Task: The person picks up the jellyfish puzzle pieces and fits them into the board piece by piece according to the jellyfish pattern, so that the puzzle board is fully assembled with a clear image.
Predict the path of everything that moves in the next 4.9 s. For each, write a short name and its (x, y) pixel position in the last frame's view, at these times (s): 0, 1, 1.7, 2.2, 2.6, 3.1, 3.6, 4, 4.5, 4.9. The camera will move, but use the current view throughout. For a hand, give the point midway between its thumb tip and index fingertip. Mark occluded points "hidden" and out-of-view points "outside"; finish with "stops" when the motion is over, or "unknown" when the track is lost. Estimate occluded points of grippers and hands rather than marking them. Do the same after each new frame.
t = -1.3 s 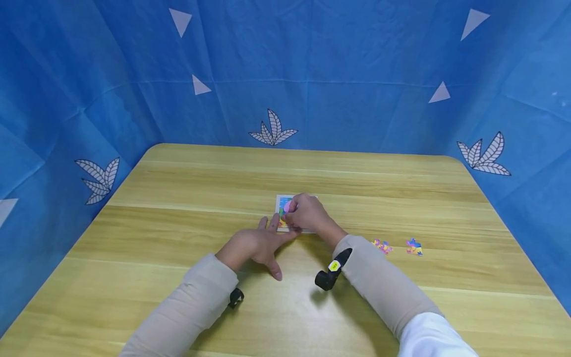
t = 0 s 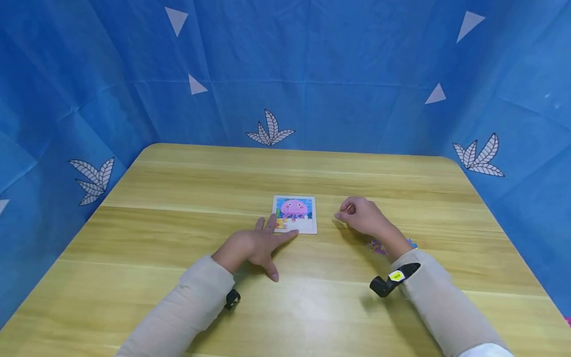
pink and yellow puzzle piece: (377, 247) (379, 249) (374, 242) (360, 235) (344, 230) (324, 224) (305, 222) (298, 221) (293, 222) (292, 222)
right hand: (339, 213) (367, 239) (373, 244) (358, 233) (344, 227) (325, 221) (308, 219) (301, 216) (296, 218) (295, 220)

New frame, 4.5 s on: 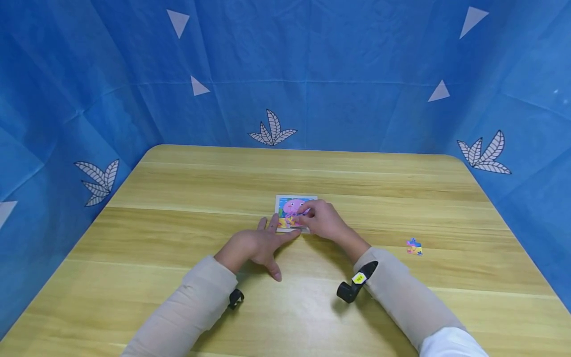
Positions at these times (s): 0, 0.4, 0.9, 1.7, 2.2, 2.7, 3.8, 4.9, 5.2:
blue and yellow puzzle piece: (414, 247) (414, 247) (414, 247) (414, 247) (414, 247) (414, 247) (414, 247) (409, 241) (404, 237)
right hand: (298, 218) (297, 220) (301, 220) (303, 220) (303, 220) (309, 218) (402, 229) (405, 242) (399, 238)

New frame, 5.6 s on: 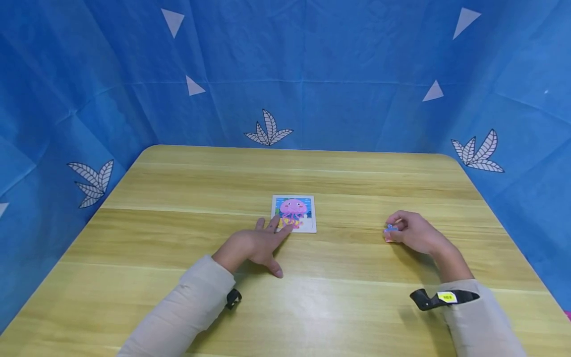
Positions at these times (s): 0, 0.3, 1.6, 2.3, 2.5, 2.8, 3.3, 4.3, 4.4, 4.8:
blue and yellow puzzle piece: (391, 232) (379, 225) (310, 223) (305, 223) stops
right hand: (384, 229) (374, 222) (313, 218) (308, 220) (308, 220) (308, 219) (309, 219) (310, 222) stops

